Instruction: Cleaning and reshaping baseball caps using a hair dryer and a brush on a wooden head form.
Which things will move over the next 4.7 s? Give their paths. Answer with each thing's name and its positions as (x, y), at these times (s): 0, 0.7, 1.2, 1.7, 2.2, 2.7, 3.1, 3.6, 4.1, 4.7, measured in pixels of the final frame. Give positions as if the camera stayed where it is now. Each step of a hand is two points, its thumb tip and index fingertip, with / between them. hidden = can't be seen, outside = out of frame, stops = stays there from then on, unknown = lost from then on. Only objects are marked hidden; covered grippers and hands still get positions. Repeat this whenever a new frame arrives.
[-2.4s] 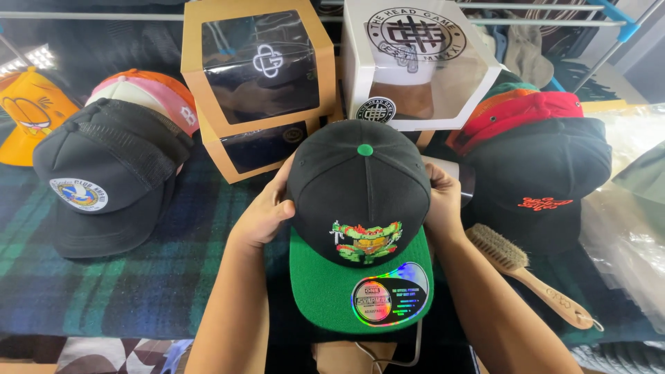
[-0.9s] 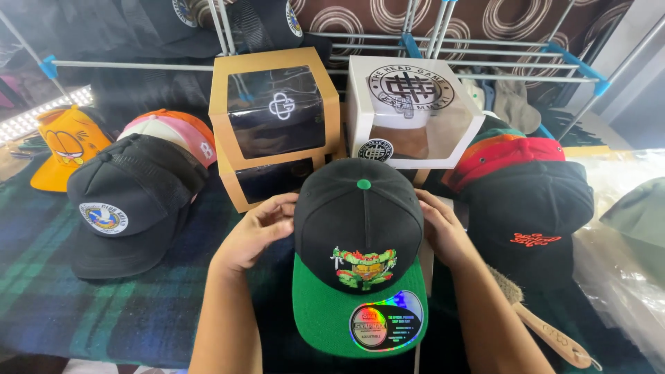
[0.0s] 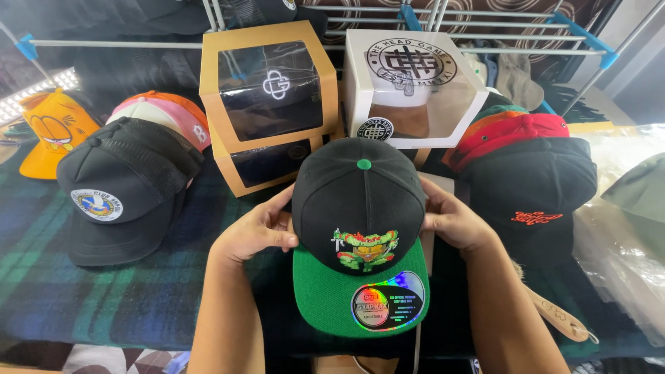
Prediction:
right hand: (415, 219)/(398, 178) (415, 239)/(402, 215) stops

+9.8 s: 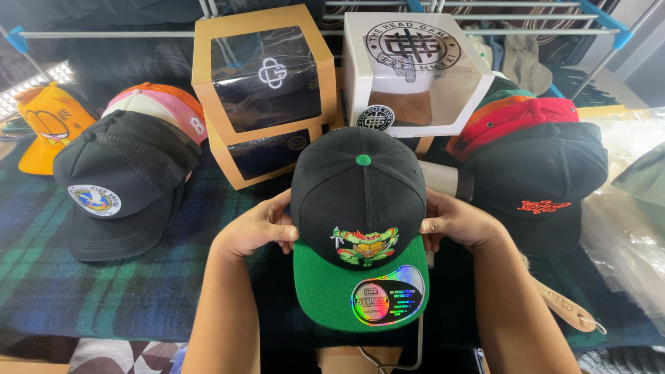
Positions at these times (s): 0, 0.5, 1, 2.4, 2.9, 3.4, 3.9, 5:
black turtle cap with green brim: (359, 223) (360, 224) (360, 223) (357, 229) (357, 233) (358, 228) (377, 199) (369, 236)
left hand: (300, 238)/(304, 187) (300, 238)/(303, 186) (300, 238)/(303, 187) (294, 220)/(298, 172) (294, 223)/(294, 178) (308, 239)/(288, 185) (308, 231)/(280, 141) (298, 224)/(295, 206)
right hand: (416, 231)/(401, 205) (415, 231)/(402, 207) (416, 231)/(402, 206) (427, 210)/(407, 168) (426, 217)/(406, 169) (425, 220)/(411, 170) (476, 193)/(458, 119) (430, 193)/(418, 194)

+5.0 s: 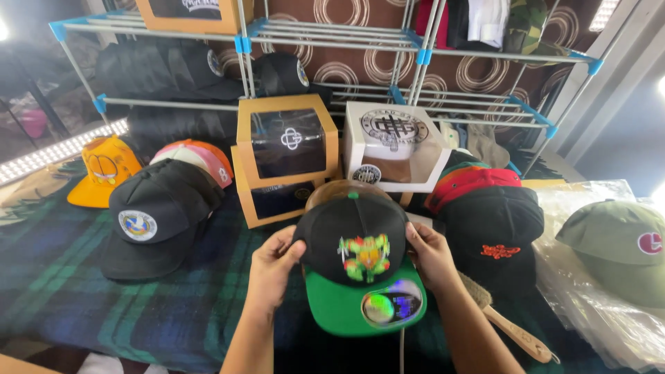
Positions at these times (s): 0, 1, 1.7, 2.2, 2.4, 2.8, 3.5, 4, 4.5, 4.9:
left hand: (304, 241)/(302, 228) (384, 248)/(379, 221) (338, 212)/(351, 204) (324, 206)/(342, 200) (323, 206)/(340, 199) (314, 193)/(324, 177) (327, 209)/(319, 195) (351, 213)/(350, 196) (311, 192)/(322, 177) (307, 193)/(321, 179)
right hand: (407, 228)/(399, 229) (389, 240)/(386, 217) (386, 212)/(369, 197) (400, 201)/(383, 186) (402, 200)/(383, 187) (401, 196)/(384, 184) (407, 203)/(395, 200) (369, 210)/(361, 192) (400, 197)/(383, 203) (401, 196)/(388, 207)

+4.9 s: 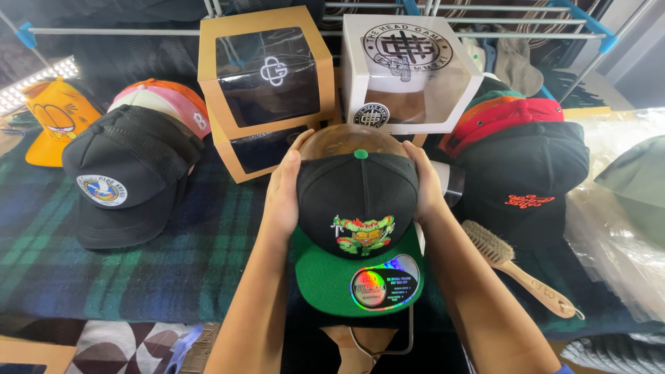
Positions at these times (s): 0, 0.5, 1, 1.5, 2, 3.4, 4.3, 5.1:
black turtle cap with green brim: (359, 229) (369, 254) (405, 318) (366, 288) (361, 290) (16, 121) (51, 135) (51, 135)
left hand: (294, 150)/(313, 129) (290, 166)/(304, 154) (301, 293)/(342, 267) (277, 284)/(301, 254) (283, 286)/(307, 258) (35, 170)/(44, 173) (68, 188)/(104, 217) (492, 216)/(478, 206)
right hand: (414, 141)/(397, 156) (445, 169)/(422, 183) (585, 218)/(517, 219) (455, 242)/(427, 239) (406, 283)/(408, 257) (7, 169)/(51, 148) (171, 277)/(149, 246) (559, 228)/(575, 216)

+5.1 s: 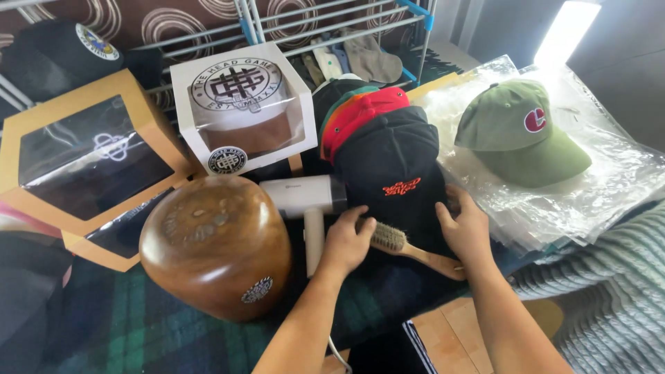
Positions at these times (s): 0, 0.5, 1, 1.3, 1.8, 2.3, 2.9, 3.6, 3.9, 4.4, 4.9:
black cap with red script lettering: (395, 177) (404, 168) (373, 143) (374, 184) (345, 141) (217, 163) (220, 271) (234, 266) (229, 269) (221, 272) (217, 282)
left hand: (373, 216)/(364, 208) (369, 221)/(376, 200) (365, 254)/(318, 186) (323, 323)/(328, 288) (176, 305)/(191, 295) (142, 233)/(164, 210) (156, 285)/(117, 240) (120, 214)/(154, 209) (116, 250)/(146, 213) (132, 284)/(137, 240) (87, 261)/(112, 222)
right hand: (436, 202)/(447, 186) (444, 195)/(441, 181) (436, 240)/(429, 237) (438, 252)/(416, 228) (461, 279)/(473, 237) (261, 280)/(225, 260) outside/(242, 342) (253, 182)/(229, 170) (260, 190)/(238, 173) (273, 208)/(257, 178) (260, 189)/(245, 164)

